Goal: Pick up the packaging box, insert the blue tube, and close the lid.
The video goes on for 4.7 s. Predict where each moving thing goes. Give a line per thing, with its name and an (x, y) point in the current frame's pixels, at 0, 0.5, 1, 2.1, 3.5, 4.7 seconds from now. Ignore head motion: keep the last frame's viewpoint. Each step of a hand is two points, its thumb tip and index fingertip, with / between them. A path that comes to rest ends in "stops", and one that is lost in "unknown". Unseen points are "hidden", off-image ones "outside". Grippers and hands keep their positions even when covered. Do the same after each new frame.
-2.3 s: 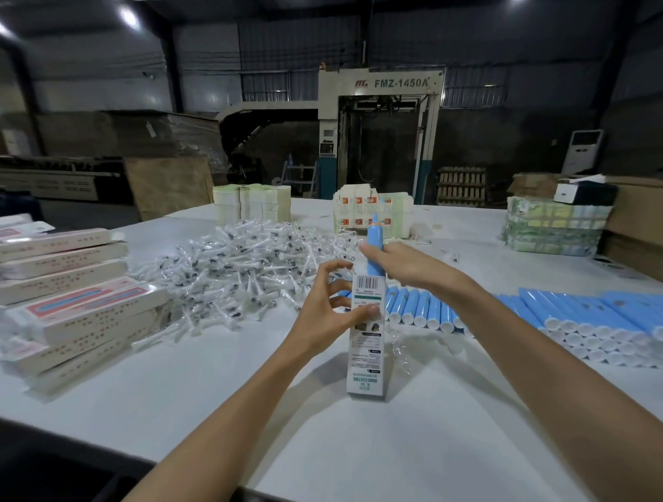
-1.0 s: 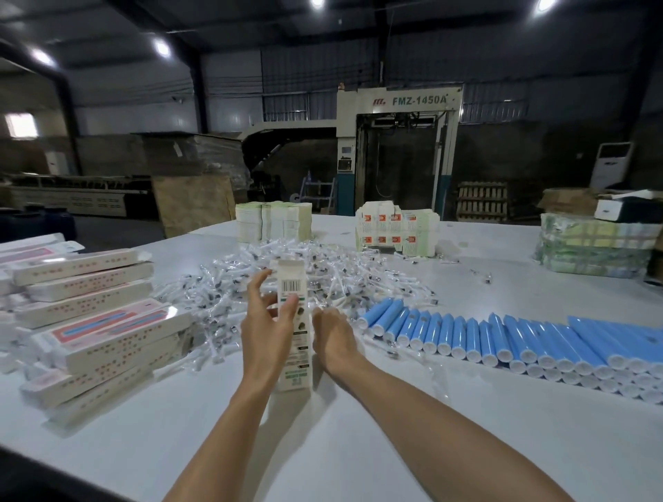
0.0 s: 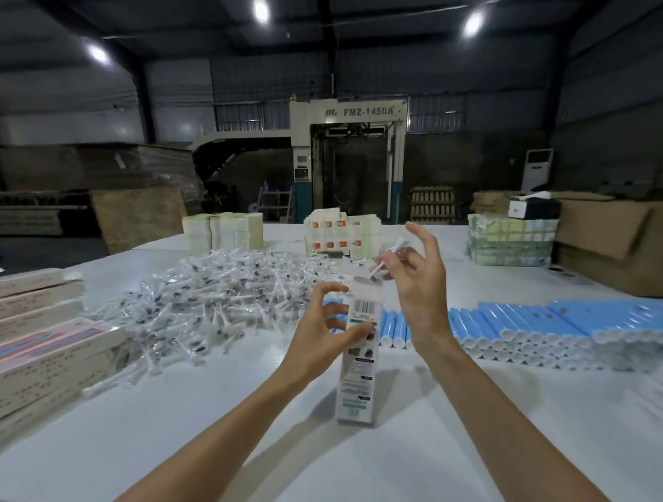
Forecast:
white and pink toothbrush box: (359, 354) (375, 364) (374, 366) (359, 363) (357, 380) (353, 383)
wrapped white brush head: (387, 259) (378, 285) (367, 295) hidden hidden hidden
left hand: (370, 322)/(344, 291) (385, 331)/(351, 292) (384, 332)/(348, 297) (360, 318)/(348, 300) (366, 328)/(350, 302) (359, 327)/(351, 312)
right hand: (387, 251)/(402, 228) (374, 278)/(374, 260) (362, 286)/(365, 276) (364, 315)/(358, 299) (379, 305)/(371, 307) (367, 320)/(363, 317)

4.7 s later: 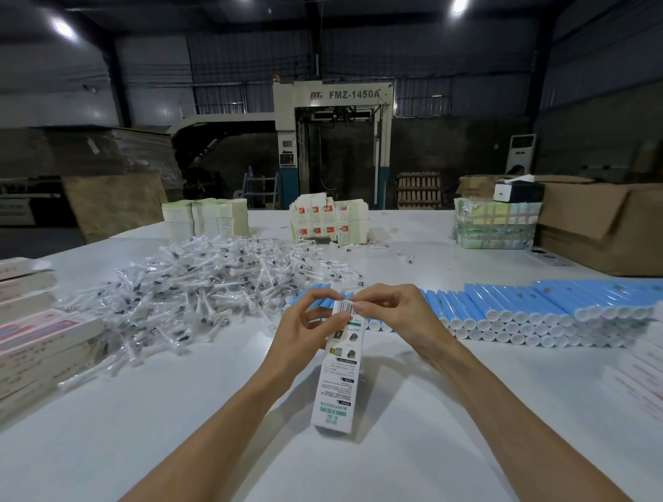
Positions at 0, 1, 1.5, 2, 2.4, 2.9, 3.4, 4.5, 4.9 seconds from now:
white and pink toothbrush box: (340, 366) (490, 260) outside outside outside hidden hidden hidden hidden
white and pink toothbrush box: (43, 336) (43, 336) (43, 336) (43, 336) (43, 336) (43, 336) (43, 336) (302, 324) (332, 347)
left hand: (346, 311)/(337, 296) (350, 329)/(358, 308) (354, 337)/(370, 323) (356, 342)/(371, 336) (357, 343)/(376, 340) (334, 326)/(340, 322) (189, 303)/(189, 288) (271, 279)/(277, 251) (311, 306)/(302, 294)
right hand: (353, 304)/(350, 300) (489, 267)/(483, 255) outside outside outside (359, 324)/(355, 333) (343, 333)/(337, 338) (350, 332)/(343, 338) (410, 293)/(405, 299)

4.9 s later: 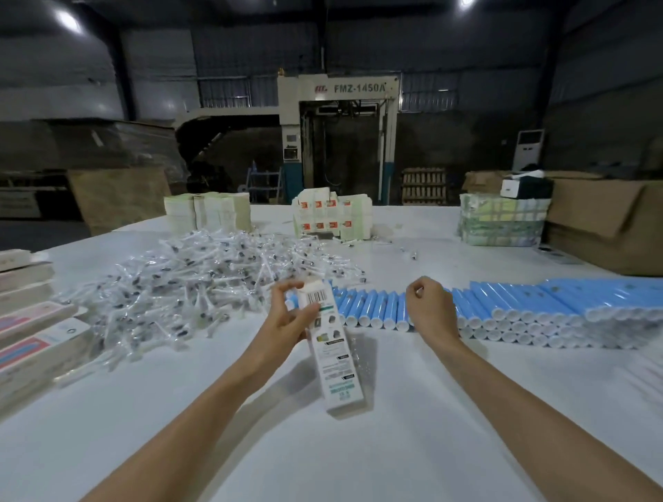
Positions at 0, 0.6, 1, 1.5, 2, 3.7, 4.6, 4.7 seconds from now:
white and pink toothbrush box: (331, 347) (313, 339) (312, 344) (338, 342) (364, 331) (164, 332) (390, 338) (390, 340)
blue tube handle: hidden (413, 311) (412, 307) (393, 252) (404, 236) hidden hidden hidden
left hand: (312, 302)/(302, 290) (311, 299)/(301, 284) (315, 299)/(302, 283) (346, 293)/(329, 278) (367, 297)/(348, 271) (193, 285)/(185, 268) (388, 294)/(362, 275) (387, 295)/(359, 279)
right hand: (414, 290)/(408, 297) (411, 299)/(410, 299) (398, 293)/(410, 291) (396, 249)/(383, 260) (397, 236)/(399, 238) (218, 332)/(209, 320) (450, 228)/(459, 222) (441, 222)/(450, 215)

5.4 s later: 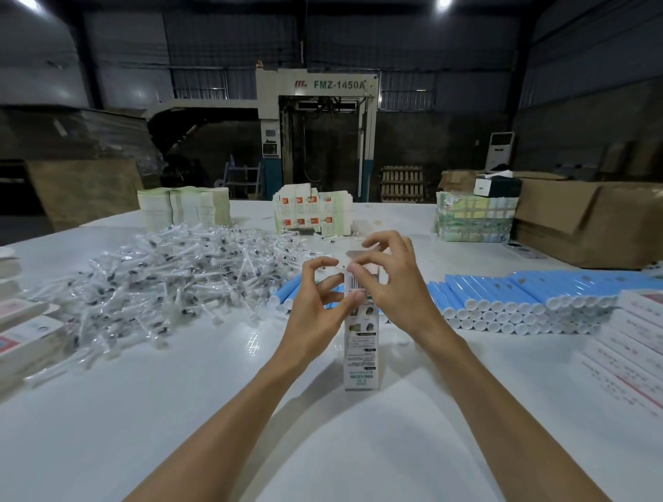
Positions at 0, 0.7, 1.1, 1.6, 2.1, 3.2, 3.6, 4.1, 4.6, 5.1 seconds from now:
white and pink toothbrush box: (362, 329) (343, 334) (346, 344) (340, 347) (338, 354) (343, 304) (563, 253) outside outside hidden
left hand: (363, 288)/(338, 263) (339, 282)/(334, 270) (346, 292)/(343, 281) (349, 294)/(332, 274) (352, 299)/(346, 282) (306, 280)/(298, 272) (347, 322)/(364, 312) (350, 324)/(369, 327) (351, 330)/(370, 329) (275, 309)/(278, 301)
right hand: (354, 266)/(352, 270) (351, 283)/(348, 277) (376, 262)/(363, 268) (358, 279)/(346, 285) (357, 290)/(346, 288) (347, 292)/(338, 293) (554, 263)/(560, 244) outside (522, 274)/(515, 276) (320, 331)/(312, 332)

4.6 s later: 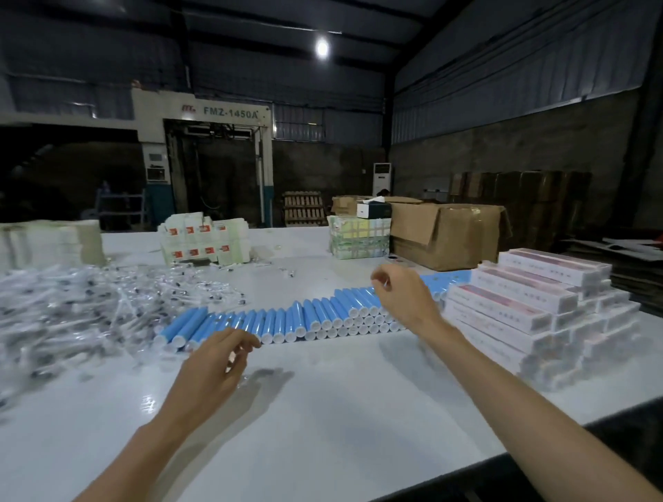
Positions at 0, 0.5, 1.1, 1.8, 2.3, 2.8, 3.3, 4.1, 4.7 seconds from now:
white and pink toothbrush box: outside outside outside outside (189, 348) (177, 348) (183, 348) (221, 359) (222, 352)
blue tube handle: hidden hidden hidden hidden hidden (300, 323) (296, 321) (273, 294) (259, 260)
left hand: (242, 355)/(259, 350) (156, 349)/(160, 339) outside (43, 331)/(5, 326) (210, 329)/(208, 327) (194, 333)/(199, 337) (212, 327)/(168, 296) (237, 342)/(206, 311) (242, 335)/(216, 300)
right hand: (379, 281)/(374, 284) (212, 363)/(202, 366) (206, 361)/(196, 362) (213, 357)/(202, 360) (252, 324)/(246, 329) (296, 312)/(295, 310) (293, 309)/(295, 310) (275, 292)/(268, 303) (248, 266)/(249, 269)

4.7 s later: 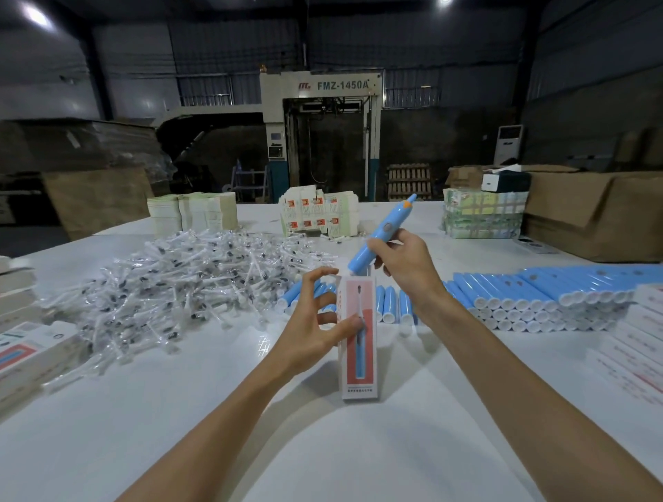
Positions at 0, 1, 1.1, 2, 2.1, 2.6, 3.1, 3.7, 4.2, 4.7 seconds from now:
white and pink toothbrush box: (358, 336) (343, 333) (327, 325) (206, 317) (213, 315) (333, 310) (375, 329) (380, 332) (367, 325) (367, 334)
wrapped white brush head: hidden hidden hidden hidden hidden (393, 275) (405, 238) (380, 263) hidden hidden
left hand: (362, 313)/(337, 273) (349, 309)/(325, 268) (329, 300)/(306, 262) (196, 288)/(183, 265) (200, 285)/(181, 266) (329, 281)/(309, 254) (373, 300)/(349, 269) (379, 302)/(355, 264) (360, 294)/(343, 260) (363, 298)/(355, 268)
right hand: (370, 240)/(369, 244) (349, 260)/(341, 256) (358, 257)/(350, 252) (214, 310)/(219, 305) (243, 305)/(245, 289) (393, 284)/(390, 252) (410, 228)/(419, 214) (376, 260)/(374, 247) (385, 260)/(393, 236) (375, 287)/(371, 276)

